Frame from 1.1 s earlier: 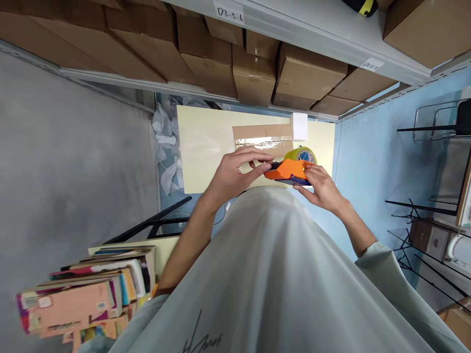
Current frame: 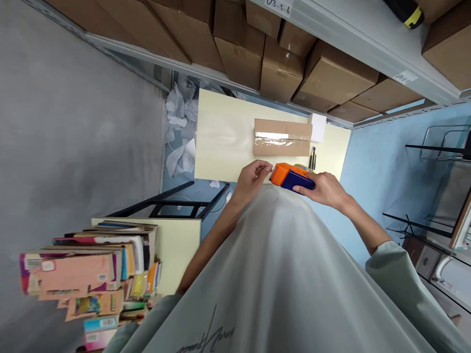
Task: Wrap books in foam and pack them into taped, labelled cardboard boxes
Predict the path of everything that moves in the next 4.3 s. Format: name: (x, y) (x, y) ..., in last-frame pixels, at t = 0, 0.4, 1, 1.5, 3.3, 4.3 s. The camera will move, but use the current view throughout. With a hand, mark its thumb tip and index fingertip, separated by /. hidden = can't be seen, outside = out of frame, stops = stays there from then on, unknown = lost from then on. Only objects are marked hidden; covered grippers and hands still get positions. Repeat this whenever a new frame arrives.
labelled brown cardboard box: (283, 138) (283, 138) (283, 138) (283, 138) (275, 161) (279, 159)
orange and blue tape dispenser: (294, 177) (310, 172) (306, 138) (307, 141) (319, 174) (332, 144)
left hand: (274, 166)/(270, 169) (240, 150)/(239, 152) (247, 139)/(246, 139) (268, 140)/(253, 123) (271, 158)/(258, 148) (286, 148)/(279, 144)
right hand: (291, 187)/(300, 183) (310, 177)/(317, 175) (303, 144)/(318, 144) (300, 147)/(312, 143) (314, 181)/(311, 182) (327, 151)/(320, 150)

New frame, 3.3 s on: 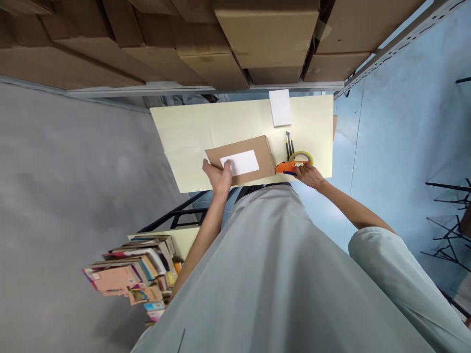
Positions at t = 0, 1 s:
orange and blue tape dispenser: (295, 165) (299, 126)
left hand: (231, 161)/(217, 153) (244, 145)/(239, 141)
right hand: (294, 174)/(295, 173) (300, 133)/(295, 133)

